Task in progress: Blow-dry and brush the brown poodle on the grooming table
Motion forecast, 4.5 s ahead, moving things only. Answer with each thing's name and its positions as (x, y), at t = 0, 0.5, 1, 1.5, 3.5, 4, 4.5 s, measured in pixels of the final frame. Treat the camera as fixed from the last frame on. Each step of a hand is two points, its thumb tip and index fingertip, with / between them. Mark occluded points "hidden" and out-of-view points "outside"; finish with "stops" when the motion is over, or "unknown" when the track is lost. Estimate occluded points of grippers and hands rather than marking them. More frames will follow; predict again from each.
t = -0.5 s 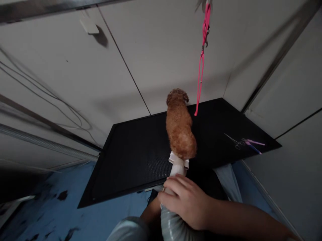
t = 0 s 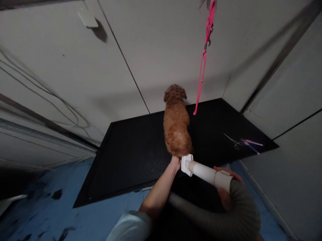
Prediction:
white pet dryer nozzle with gray hose: (194, 173) (208, 173) (211, 174) (208, 146) (200, 140) (191, 140) (190, 139)
brown poodle: (177, 123) (176, 125) (176, 124) (171, 122) hidden (163, 119) (161, 122)
left hand: (182, 149)/(184, 151) (177, 145)/(182, 144) (173, 143)/(181, 140) (168, 136)/(174, 132) unknown

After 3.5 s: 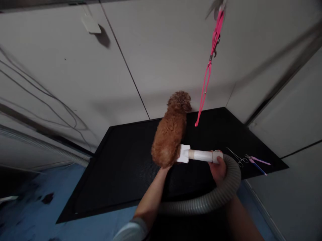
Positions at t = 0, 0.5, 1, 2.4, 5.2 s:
white pet dryer nozzle with gray hose: (201, 155) (192, 155) (190, 153) (168, 202) (170, 155)
right hand: (216, 158)/(217, 153) (208, 155)/(209, 151) (204, 153)/(203, 151) (165, 237)/(159, 239) (166, 176)/(162, 177)

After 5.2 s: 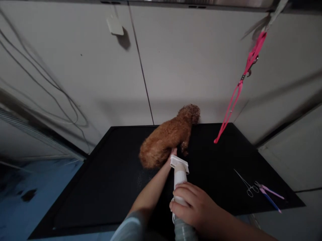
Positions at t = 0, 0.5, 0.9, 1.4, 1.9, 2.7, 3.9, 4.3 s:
white pet dryer nozzle with gray hose: (180, 179) (181, 173) (177, 202) (174, 218) outside outside outside outside
brown poodle: hidden hidden (164, 147) (165, 149) (164, 151) (164, 155) (160, 154) (155, 156)
right hand: (175, 209)/(170, 209) (173, 201)/(168, 200) outside outside outside outside outside outside

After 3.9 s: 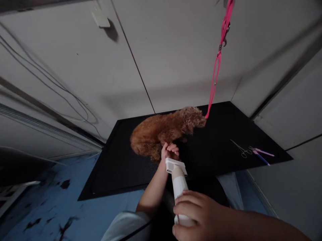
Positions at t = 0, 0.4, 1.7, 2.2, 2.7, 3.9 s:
white pet dryer nozzle with gray hose: (180, 185) (180, 193) (204, 142) (200, 135) (208, 135) (195, 169)
brown poodle: (161, 130) (157, 131) (159, 144) (156, 146) (158, 139) (158, 145)
left hand: (167, 141)/(168, 150) (166, 141)/(167, 152) (158, 161)/(156, 160) (155, 155)/(151, 158) (192, 146)/(187, 143) (176, 154)/(172, 158)
right hand: (178, 232)/(175, 232) outside (212, 148)/(215, 131) (207, 128)/(209, 116) (219, 136)/(223, 123) (216, 201)/(210, 194)

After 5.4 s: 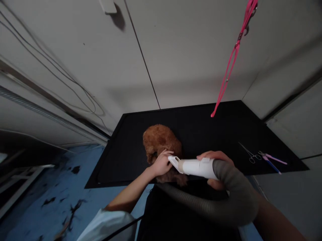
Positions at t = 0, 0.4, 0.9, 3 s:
white pet dryer nozzle with gray hose: (194, 167) (186, 165) (186, 154) (203, 153)
brown poodle: (162, 144) (161, 144) (161, 144) (160, 137)
left hand: (172, 163)/(177, 160) (168, 168)/(162, 148) (166, 163)/(163, 154) (160, 138)/(161, 143)
right hand: (210, 181)/(208, 162) (201, 168)/(197, 154) (198, 152)/(198, 140) (209, 161)/(214, 149)

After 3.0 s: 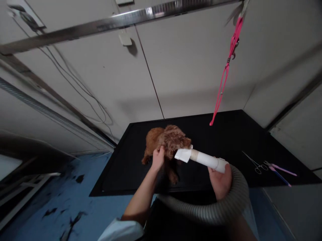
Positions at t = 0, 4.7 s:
white pet dryer nozzle with gray hose: (204, 159) (160, 196)
brown poodle: (164, 144) (145, 146)
left hand: (164, 145)/(165, 150) (162, 160)/(168, 161)
right hand: (210, 168)/(215, 155) (162, 228)/(154, 229)

